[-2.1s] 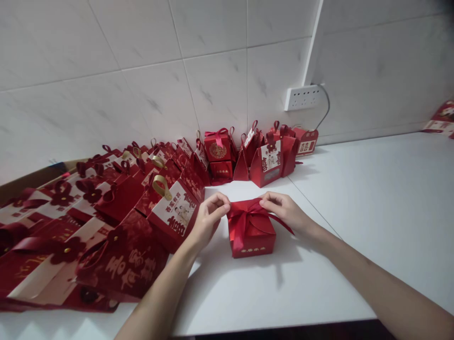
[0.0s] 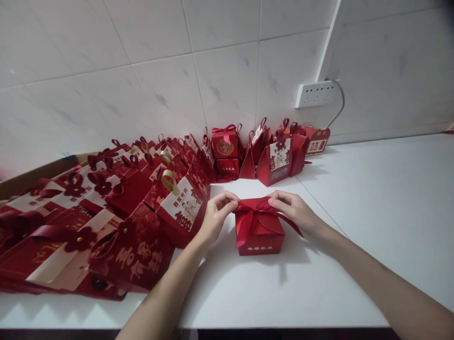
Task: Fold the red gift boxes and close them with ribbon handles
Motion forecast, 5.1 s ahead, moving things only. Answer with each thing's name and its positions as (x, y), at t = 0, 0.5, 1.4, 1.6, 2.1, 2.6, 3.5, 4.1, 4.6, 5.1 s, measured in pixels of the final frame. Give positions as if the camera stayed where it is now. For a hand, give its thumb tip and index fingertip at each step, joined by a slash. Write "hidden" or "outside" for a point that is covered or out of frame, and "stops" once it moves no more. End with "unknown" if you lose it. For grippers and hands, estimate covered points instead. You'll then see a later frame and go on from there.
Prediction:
left hand: (240, 204)/(239, 206) (244, 205)/(240, 206) (247, 207)/(245, 210) (250, 210)/(245, 211) (252, 211)/(247, 213) (253, 214)/(249, 210) (252, 215)/(249, 212) (254, 217)/(250, 213) (252, 216)/(250, 213) (250, 214)/(248, 212)
right hand: (267, 201)/(275, 210) (267, 201)/(276, 210) (274, 207)/(282, 215) stops

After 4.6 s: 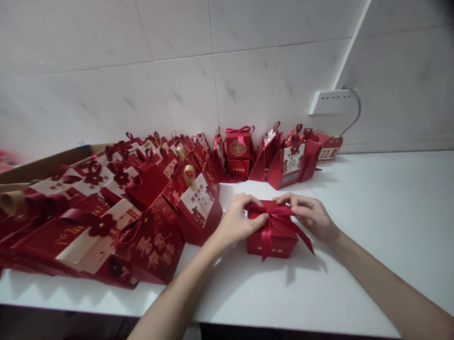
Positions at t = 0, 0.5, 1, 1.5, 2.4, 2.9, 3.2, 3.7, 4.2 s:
red gift box with ribbon bow: (272, 230) (272, 230) (272, 229) (272, 228) (273, 230) (274, 230) (274, 229) (274, 229) (272, 214)
left hand: (266, 216)/(263, 213) (264, 214)/(261, 211) (266, 218)/(264, 211) (256, 201)/(253, 199) (257, 199)/(243, 214) (257, 203)/(244, 215) (256, 203)/(243, 215) (255, 201)/(243, 214) (262, 200)/(260, 204)
right hand: (290, 208)/(298, 217) (289, 209)/(297, 217) (289, 209)/(296, 216) (289, 208)/(296, 216) (286, 203)/(299, 218) (286, 206)/(300, 218) (287, 216)/(304, 222) (291, 216)/(288, 202) (274, 236)/(275, 186)

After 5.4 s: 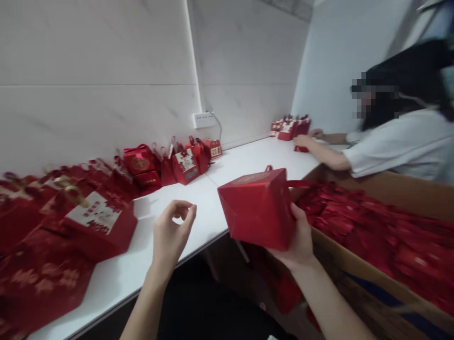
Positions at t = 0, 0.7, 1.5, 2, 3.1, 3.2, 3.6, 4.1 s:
red gift box with ribbon bow: (258, 209) (308, 223) (354, 254) (369, 267) (396, 255) (441, 259) outside outside
left hand: (193, 204)/(192, 208) (256, 228)/(254, 234) (316, 231)/(310, 236) (421, 336)/(427, 324) (321, 211)/(315, 221) (326, 213)/(320, 220) (349, 242)/(339, 242) (347, 251)/(336, 243)
right hand: (283, 202)/(255, 195) (329, 216)/(288, 221) (346, 279)/(391, 228) (385, 290)/(414, 240) (437, 285)/(448, 235) outside outside/(442, 255) outside

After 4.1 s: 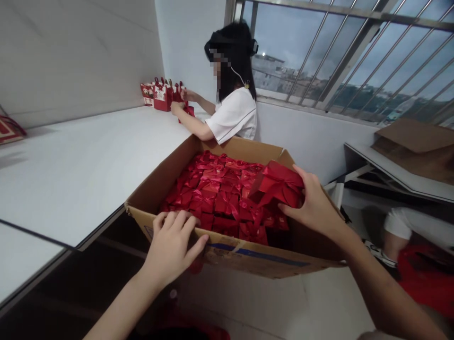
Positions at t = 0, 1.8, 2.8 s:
left hand: (202, 232)/(196, 227) outside outside
right hand: (280, 202)/(291, 167) (34, 280)/(38, 266) unknown

